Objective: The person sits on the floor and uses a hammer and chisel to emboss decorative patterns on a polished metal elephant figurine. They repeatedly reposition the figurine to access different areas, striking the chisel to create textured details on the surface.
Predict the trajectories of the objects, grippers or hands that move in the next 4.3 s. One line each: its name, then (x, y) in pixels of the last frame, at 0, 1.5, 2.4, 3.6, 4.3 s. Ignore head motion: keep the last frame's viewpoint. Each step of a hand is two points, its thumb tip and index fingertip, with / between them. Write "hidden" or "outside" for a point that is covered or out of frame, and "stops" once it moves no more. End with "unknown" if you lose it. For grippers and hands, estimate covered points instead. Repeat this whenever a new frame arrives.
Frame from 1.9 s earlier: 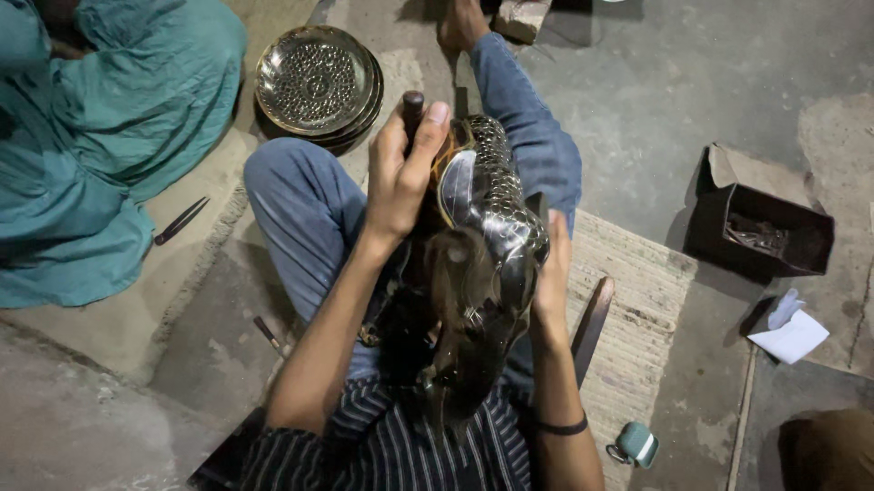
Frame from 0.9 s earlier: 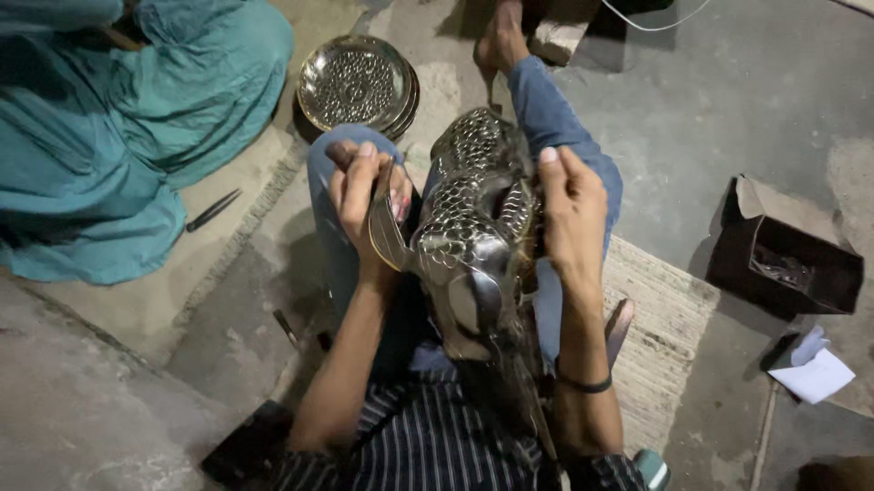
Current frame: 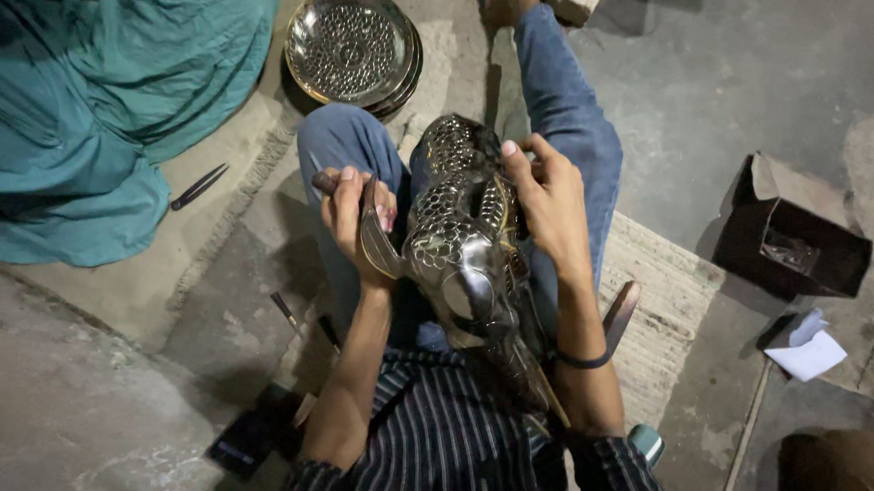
black and gold metal elephant figurine: (462, 252) (464, 249) (441, 223) (447, 221) (531, 143)
dark metal chisel: (326, 183) (329, 187) (289, 152) (275, 206) (337, 170)
left hand: (348, 174)/(355, 189) (379, 199)/(367, 182) (319, 153)/(307, 127) (290, 203)/(278, 191) (377, 176)/(364, 166)
right hand: (510, 144)/(514, 158) (606, 286)/(608, 273) (528, 389)/(557, 317) (579, 298)/(626, 258) (745, 142)/(761, 136)

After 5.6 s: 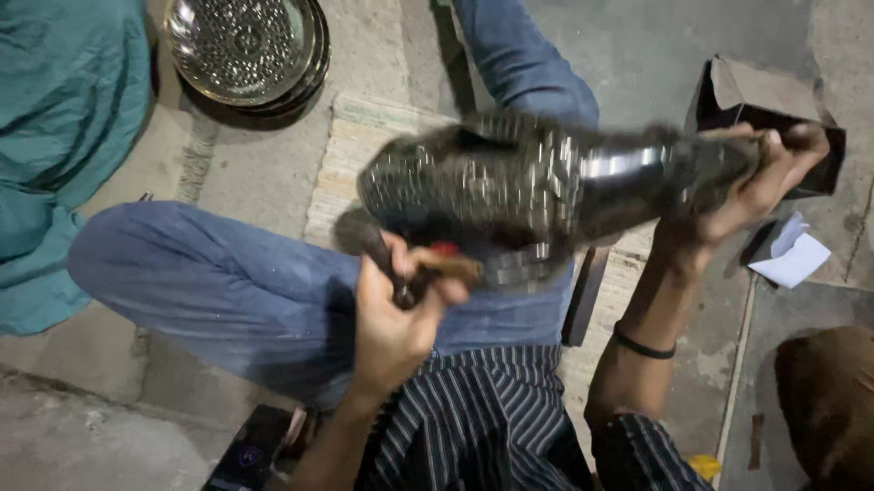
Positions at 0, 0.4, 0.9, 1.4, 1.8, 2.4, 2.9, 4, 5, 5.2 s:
black and gold metal elephant figurine: (519, 198) (527, 279) (537, 285) (558, 295) (566, 311) (591, 294) (566, 287) (572, 280) (602, 257) (631, 263)
dark metal chisel: (382, 259) (431, 351) (429, 368) (452, 376) (451, 367) (491, 372) (479, 365) (482, 355) (504, 356) (515, 355)
left hand: (443, 279)/(409, 267) (450, 372)/(434, 359) (440, 377)/(445, 365) (470, 384)/(483, 369) (470, 387)/(476, 372) (516, 383)/(519, 369) (498, 379)/(504, 362) (516, 385)/(500, 358) (544, 368)/(523, 358) (554, 362)/(533, 360)
right hand: (778, 144)/(802, 131) (770, 165)/(770, 158) (772, 197)/(785, 195) (780, 200)/(795, 185) (750, 295)/(774, 242) (710, 266)/(767, 214) (666, 229)/(764, 232) (726, 253)/(745, 190) (656, 217)/(678, 180) (668, 207)/(690, 171)

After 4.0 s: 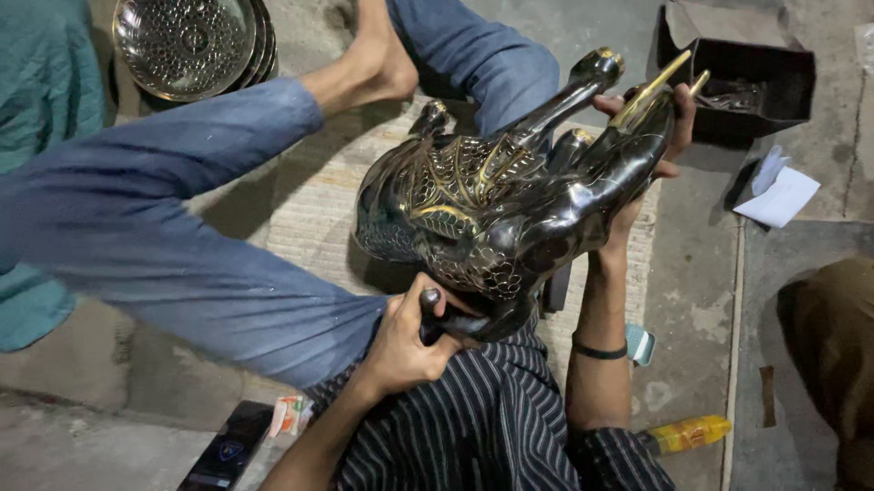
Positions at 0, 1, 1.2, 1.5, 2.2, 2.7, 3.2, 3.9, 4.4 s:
black and gold metal elephant figurine: (492, 205) (533, 178) (565, 180) (581, 185) (685, 139) stops
dark metal chisel: (429, 307) (448, 303) (457, 299) (451, 303) (368, 277) (479, 242) (528, 140) (616, 164) (617, 173)
flat wooden hammer stick: (557, 286) (557, 286) (557, 286) (557, 286) (557, 286) (573, 262) (631, 236) (764, 221) hidden
left hand: (467, 334)/(446, 307) (492, 313)/(466, 303) (501, 305)/(473, 301) (493, 303)/(463, 303) (423, 298)/(374, 277) (499, 265)/(513, 226) (568, 193)/(561, 135) (585, 193)/(626, 146) (585, 203)/(618, 156)
right hand: (664, 165)/(677, 97) (594, 143)/(611, 101) (603, 129)/(623, 90) (658, 122)/(696, 64) (613, 247)/(625, 234) (552, 259)/(577, 247) (604, 253)/(610, 245) (702, 240)/(743, 218) (707, 211)/(748, 176)

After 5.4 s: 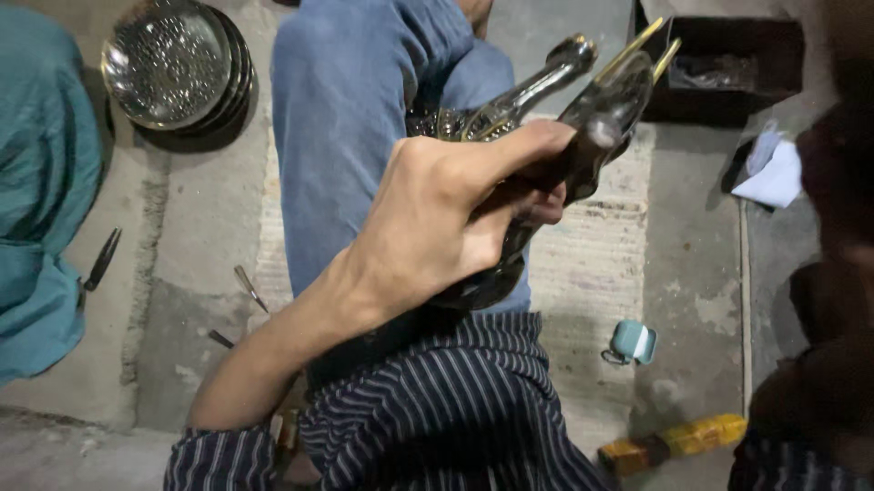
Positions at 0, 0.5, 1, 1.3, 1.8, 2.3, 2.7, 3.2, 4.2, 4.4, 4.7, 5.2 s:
black and gold metal elephant figurine: (505, 120) (505, 120) (505, 120) (505, 120) (505, 120) (505, 120) (505, 120) (505, 120) (505, 120) (505, 120) (505, 120) (489, 177)
dark metal chisel: (574, 154) (604, 186) (627, 238) (633, 277) (633, 303) (627, 294) (629, 264) (621, 199) (375, 306) (382, 307) (377, 310) (384, 310)
flat wooden hammer stick: hidden (726, 192) (776, 277) (745, 290) (756, 367) (758, 351) (729, 279) (786, 195) (574, 253) (549, 277) stops
left hand: (532, 192)/(577, 129) (542, 205)/(623, 165) (560, 233)/(659, 218) (605, 249)/(666, 264) (596, 270)/(632, 284) (596, 263)/(648, 278) (585, 226)/(654, 235) (524, 211)/(632, 166) (422, 316)/(405, 291) (428, 315)/(411, 291) (425, 313)/(406, 291) (427, 306)/(408, 290)
right hand: (703, 150)/(731, 91) (723, 266)/(775, 193) (721, 270)/(802, 244) (654, 298)/(728, 262) (672, 309)/(736, 307) (676, 325)/(726, 299) (684, 262)/(750, 262) (718, 216)/(796, 165) (576, 261)/(602, 230) (644, 212)/(721, 168) (550, 251)/(682, 121) (533, 235)/(572, 97)

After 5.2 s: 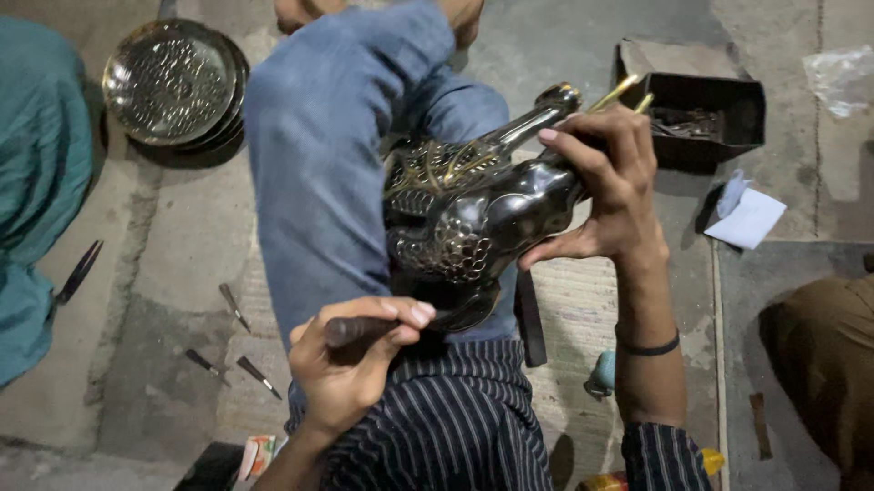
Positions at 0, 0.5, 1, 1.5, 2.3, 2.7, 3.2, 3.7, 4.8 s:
black and gold metal elephant figurine: (471, 205) (464, 208) (526, 126) (512, 126) (503, 111) (499, 100) (477, 98) (404, 132) (394, 187)
dark metal chisel: (366, 329) (370, 349) (276, 251) (213, 185) (338, 127) (335, 121) (301, 121) (238, 163) (246, 204)
left hand: (409, 326)/(391, 310) (402, 326)/(389, 313) (250, 269)/(223, 263) (251, 166)/(233, 162) (377, 130)/(367, 119) (372, 109)/(353, 107) (339, 103)/(316, 114) (274, 150)/(256, 154) (282, 197)/(258, 207)
right hand: (513, 262)/(549, 136) (536, 237)/(563, 136) (637, 125)/(689, 32) (640, 121)/(651, 57) (640, 97)/(669, 50) (658, 16)/(617, 19) (640, 36)/(632, 30) (549, 57)/(556, 92) (520, 124)/(497, 170)

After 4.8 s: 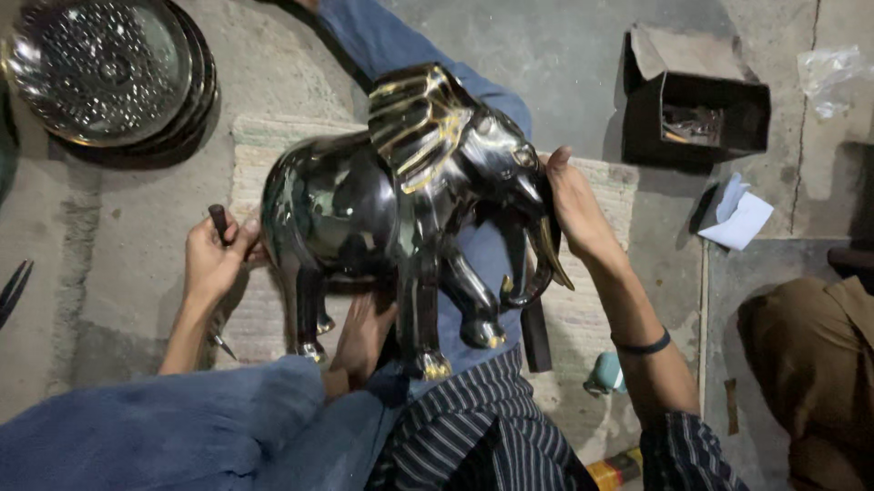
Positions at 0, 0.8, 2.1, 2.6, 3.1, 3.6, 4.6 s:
dark metal chisel: (221, 225) (244, 232) (411, 10) (371, 43) (325, 47) (321, 52) (547, 104)
flat wooden hammer stick: (535, 327) (535, 327) (538, 316) (593, 172) (591, 139) (579, 149) (599, 191)
left hand: (265, 214)/(237, 229) (277, 208)/(263, 230) (420, 46)/(415, 15) (385, 75)/(384, 42) (343, 73)/(332, 45) (344, 69)/(326, 43) (536, 128)/(555, 81)
right hand: (562, 146)/(520, 186) (594, 150)/(527, 180) (540, 276)/(544, 257) (621, 174)/(634, 151) (550, 156)/(563, 164) (534, 182)/(537, 188) (561, 211)/(584, 195)

